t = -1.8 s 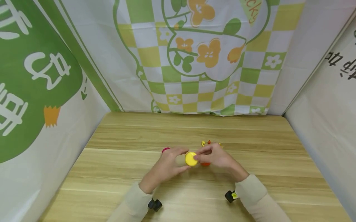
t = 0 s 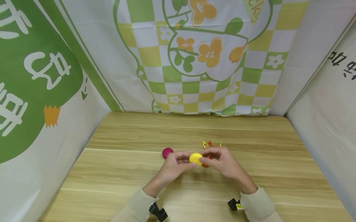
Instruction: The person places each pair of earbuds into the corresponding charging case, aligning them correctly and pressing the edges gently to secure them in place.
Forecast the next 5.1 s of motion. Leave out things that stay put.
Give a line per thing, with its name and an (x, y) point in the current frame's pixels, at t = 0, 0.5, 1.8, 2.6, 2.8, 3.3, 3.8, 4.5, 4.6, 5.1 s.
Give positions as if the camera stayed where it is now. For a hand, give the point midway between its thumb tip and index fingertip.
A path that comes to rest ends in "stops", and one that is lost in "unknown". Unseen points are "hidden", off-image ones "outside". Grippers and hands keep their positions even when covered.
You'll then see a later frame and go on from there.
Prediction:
yellow earbud: (221, 145) (221, 145) (221, 145) (221, 145) (221, 145) (221, 147) (220, 146) (217, 148) (216, 148) (208, 148)
right hand: (194, 157) (194, 156) (201, 151) (217, 145) (217, 147) (215, 148) (215, 147) (213, 147) (212, 147) (205, 146)

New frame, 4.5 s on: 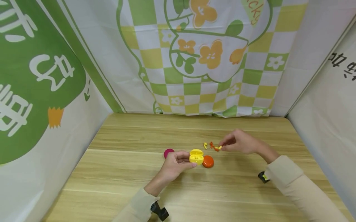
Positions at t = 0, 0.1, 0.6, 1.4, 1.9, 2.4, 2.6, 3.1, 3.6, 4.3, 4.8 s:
yellow earbud: (219, 148) (217, 147) (210, 148) (201, 155) (200, 155) (200, 156) (200, 156) (200, 158) stops
right hand: (215, 148) (213, 148) (206, 147) (197, 155) (196, 155) (196, 154) (197, 153) (196, 157) (196, 158) (198, 153) (201, 144)

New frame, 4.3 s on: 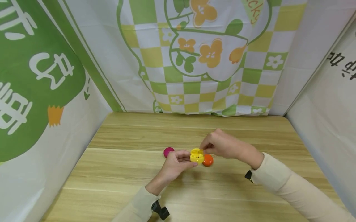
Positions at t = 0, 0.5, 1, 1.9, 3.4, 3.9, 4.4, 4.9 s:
yellow earbud: (205, 144) (205, 144) (205, 144) (204, 145) (205, 139) (205, 139) (198, 143) (191, 149)
right hand: (197, 152) (201, 143) (201, 142) (199, 140) (199, 137) (198, 137) (193, 142) (187, 148)

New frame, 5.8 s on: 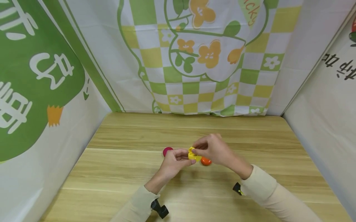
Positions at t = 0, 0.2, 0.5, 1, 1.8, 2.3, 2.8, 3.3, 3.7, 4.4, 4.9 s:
right hand: (187, 150) (187, 150) (187, 150) (188, 149) (188, 144) (192, 143) (191, 147) (191, 147) (190, 146) (190, 148) (190, 150)

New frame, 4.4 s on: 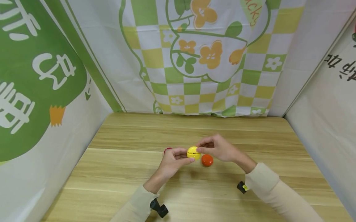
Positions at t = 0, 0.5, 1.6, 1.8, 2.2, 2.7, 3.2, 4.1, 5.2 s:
yellow earbud charging case: (194, 154) (194, 155) (180, 132) (179, 132) (179, 137) (179, 140) stops
left hand: (189, 155) (189, 155) (174, 134) (174, 134) (173, 139) (173, 141) (171, 140) (191, 153) (199, 158)
right hand: (191, 149) (191, 151) (178, 129) (177, 129) (177, 133) (176, 136) (180, 134) (207, 147) (207, 157)

